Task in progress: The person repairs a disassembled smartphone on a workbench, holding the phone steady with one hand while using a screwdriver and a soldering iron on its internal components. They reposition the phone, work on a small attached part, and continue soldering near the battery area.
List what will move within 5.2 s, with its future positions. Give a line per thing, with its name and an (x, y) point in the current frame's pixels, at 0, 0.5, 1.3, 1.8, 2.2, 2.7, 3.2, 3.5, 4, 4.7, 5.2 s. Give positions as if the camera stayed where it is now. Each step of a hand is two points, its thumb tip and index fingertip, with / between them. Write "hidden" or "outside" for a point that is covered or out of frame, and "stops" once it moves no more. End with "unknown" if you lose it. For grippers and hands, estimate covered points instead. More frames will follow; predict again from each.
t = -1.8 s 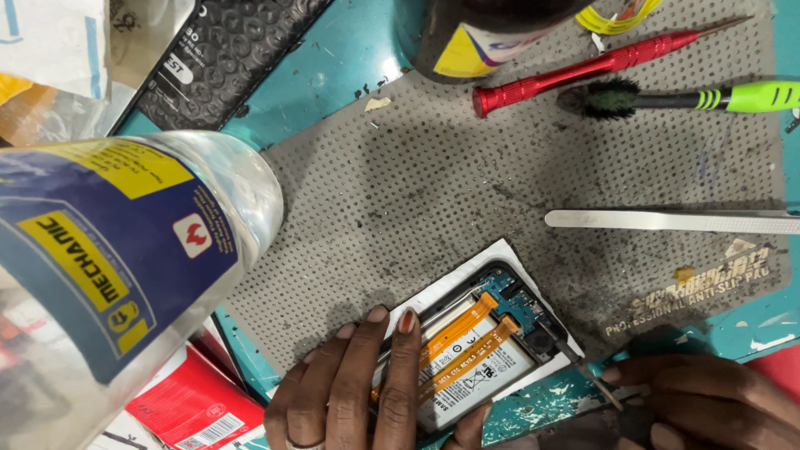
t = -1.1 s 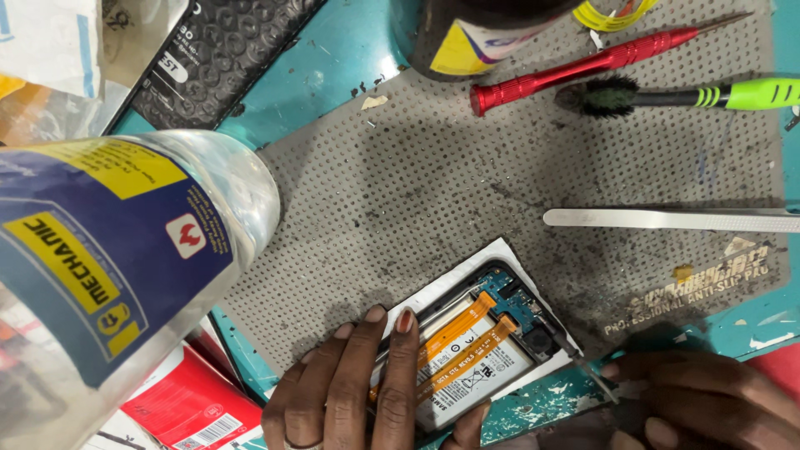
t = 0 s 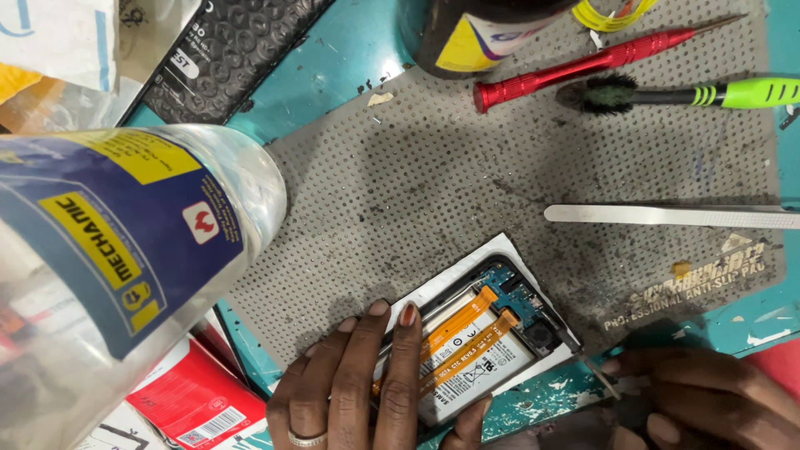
yellow-handled soldering iron: (634, 414) (629, 416) (636, 418) (632, 416) (640, 424) (628, 416) (637, 412) (632, 414) (639, 411) (632, 415) (659, 413)
left hand: (473, 391)/(404, 316) (474, 387)/(401, 306) (474, 392)/(402, 314) (471, 389)/(400, 311) (474, 389)/(402, 313) (475, 393)/(402, 312) (477, 392)/(403, 315) (475, 389)/(402, 315) (474, 394)/(401, 319) (472, 394)/(400, 320) (489, 400)/(399, 316)
right hand: (637, 409)/(628, 405) (645, 411)/(642, 406) (650, 416)/(651, 418) (648, 413)/(648, 408) (657, 413)/(658, 401) (641, 413)/(637, 414) (656, 412)/(658, 399) (651, 405)/(648, 401) (654, 421)/(659, 424) (637, 407)/(632, 417) (673, 390)/(675, 404)

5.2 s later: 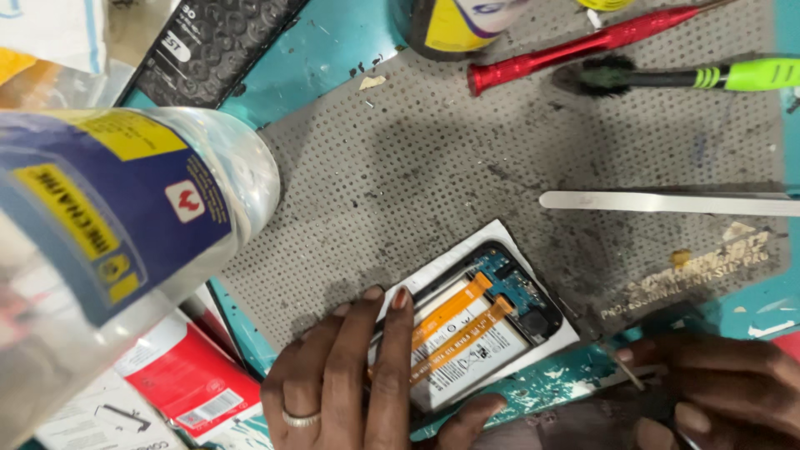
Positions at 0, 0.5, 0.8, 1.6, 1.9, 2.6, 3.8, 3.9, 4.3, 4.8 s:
opened smartphone: (448, 337) (447, 341) (420, 344) (419, 292) (416, 289) (416, 285) stops
white padded envelope: (439, 312) (422, 300) (408, 302) (403, 271) stops
yellow-handled soldering iron: (658, 404) (792, 396) outside (726, 328) (717, 331) (736, 321) (728, 317) (726, 319) (738, 318) (741, 317)
left hand: (483, 386)/(395, 302) (443, 395)/(458, 289) (377, 387)/(478, 311) (513, 419)/(502, 356) (517, 425)/(505, 361) (512, 420)/(509, 366) (505, 410)/(506, 365) (506, 414)/(506, 367) stops
right hand: (672, 381)/(674, 395) (789, 407)/outside outside (736, 325)/(706, 318) (722, 337)/(692, 329) (756, 347)/(730, 317) (760, 333)/(723, 302) (756, 338)/(722, 309) (752, 330)/(727, 299) (775, 346)/(743, 307)

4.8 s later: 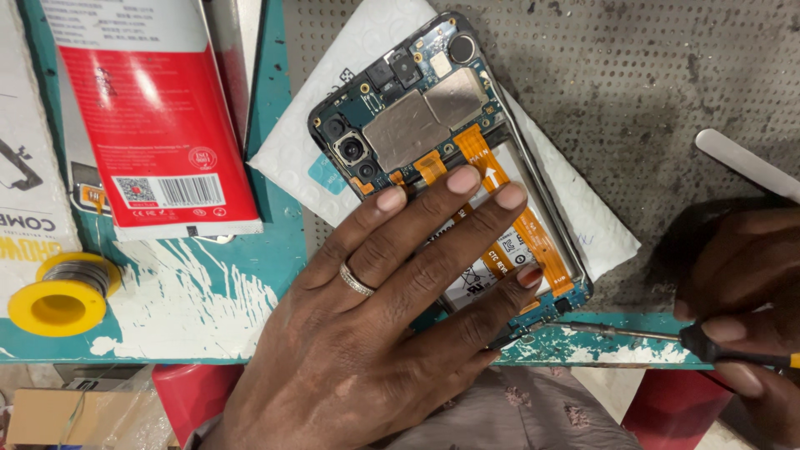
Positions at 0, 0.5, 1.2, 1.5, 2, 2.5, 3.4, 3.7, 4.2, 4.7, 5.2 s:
opened smartphone: (450, 184) (454, 181) (458, 193) (473, 216) (453, 260) (437, 267) stops
white padded envelope: (439, 166) (439, 166) (442, 168) (461, 185) (431, 197) stops
yellow-handled soldering iron: (710, 345) (710, 358) (766, 350) outside (559, 374) (516, 375) (512, 384) (521, 383) (520, 384) (522, 383) (511, 383)
left hand: (493, 357)/(517, 308) (490, 343)/(522, 298) (498, 365)/(546, 250) (495, 322)/(538, 199) (477, 314)/(442, 211) (465, 319)/(407, 230) (468, 313)/(405, 229) (466, 316)/(403, 231) (466, 316)/(402, 229) (469, 315)/(404, 227) (463, 318)/(399, 230)
right hand: (723, 378)/(722, 336) (704, 374)/(708, 335) (784, 337)/(783, 333) outside (532, 375)/(567, 384) (513, 378)/(525, 384) (517, 378)/(526, 404) (519, 390)/(523, 395) (513, 381)/(529, 388) (518, 387)/(528, 390) (521, 373)/(532, 396)

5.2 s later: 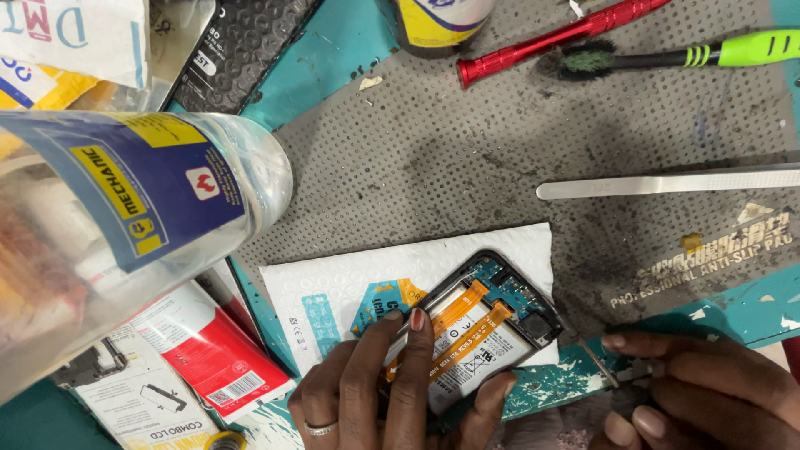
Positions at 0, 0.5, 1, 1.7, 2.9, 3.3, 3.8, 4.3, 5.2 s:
opened smartphone: (455, 346) (448, 346) (443, 324) (435, 285) (439, 300) stops
white padded envelope: (405, 305) (405, 305) (405, 305) (414, 279) (416, 298) stops
yellow-handled soldering iron: (630, 401) (696, 403) outside outside (797, 421) (596, 410) (555, 380) (506, 385) (512, 357)
left hand: (501, 375)/(413, 325) (501, 382)/(416, 312) (432, 400)/(400, 283) (453, 352)/(452, 261) outside outside/(598, 434) (568, 440)/(559, 412) (519, 417)/(519, 394) (524, 395)/(520, 370)
right hand: (633, 388)/(664, 407) (671, 375)/(707, 361) outside/(784, 279) outside (744, 437)/outside (586, 418)/(618, 417) (577, 439)/(610, 406) outside (721, 146)/(752, 121)

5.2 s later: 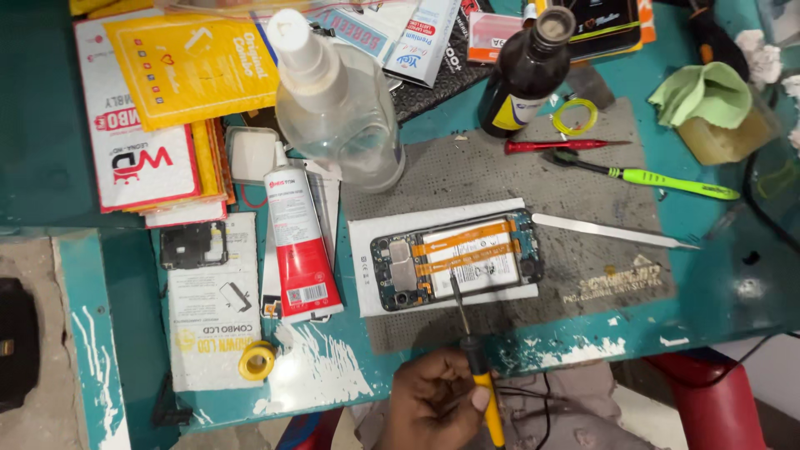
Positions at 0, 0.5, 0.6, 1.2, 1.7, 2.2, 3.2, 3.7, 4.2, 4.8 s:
yellow-handled soldering iron: (479, 365) (474, 369) (468, 367) (488, 398) (492, 413) (486, 418) (513, 434) (510, 440) (509, 439) (502, 429)
small metal blade: (721, 222) (721, 222) (721, 222) (721, 222) (721, 222) (721, 222) (757, 272) (579, 368) (587, 363) (610, 340)
left hand: (483, 395)/(482, 378) (476, 393)/(485, 384) (471, 391)/(481, 382) (490, 429)/(487, 411) (488, 444)/(501, 429) (479, 446)/(489, 432) outside/(501, 443) outside/(495, 441) outside/(495, 448) outside/(493, 440)
right hand: (641, 277)/(660, 264) (788, 277)/outside (747, 303)/(793, 299) (732, 322)/(775, 314) (790, 287)/outside (727, 251)/(764, 249) (768, 300)/(773, 288) (599, 403)/(591, 368) (607, 402)/(591, 369) (623, 383)/(620, 345)

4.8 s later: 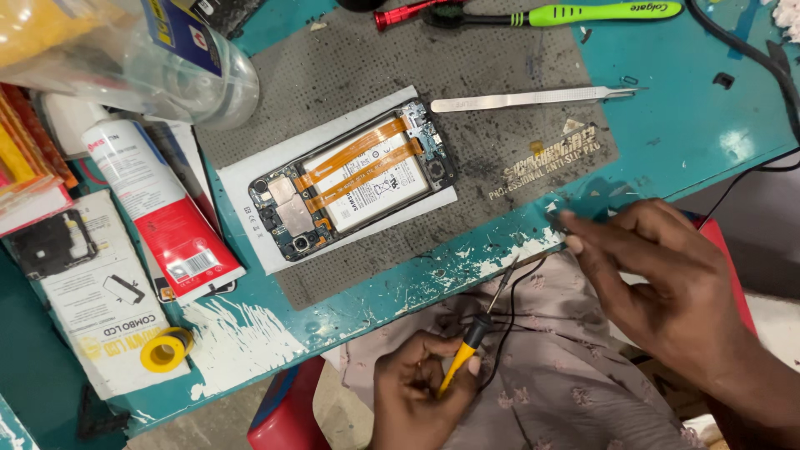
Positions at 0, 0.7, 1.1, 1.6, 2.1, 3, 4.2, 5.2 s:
yellow-handled soldering iron: (472, 337) (469, 333) (461, 339) (458, 334) (471, 299) (455, 297) (502, 195) (677, 156)
small metal blade: (555, 217) (505, 262) (520, 241) (504, 257) (655, 58) hidden (592, 95) (592, 95)
left hand: (474, 364)/(465, 350) (461, 361)/(451, 348) (457, 365)/(447, 347) (452, 362)/(444, 339) (472, 327)/(465, 310) (452, 321)/(436, 304) (525, 216)/(498, 207) (225, 196)/(131, 195)
right hand: (576, 259)/(565, 220) (540, 290)/(514, 255) (545, 275)/(527, 250) (537, 289)/(519, 257) (656, 94)/(640, 85) (650, 141)/(649, 126) (543, 283)/(576, 223) (658, 158)/(643, 160)

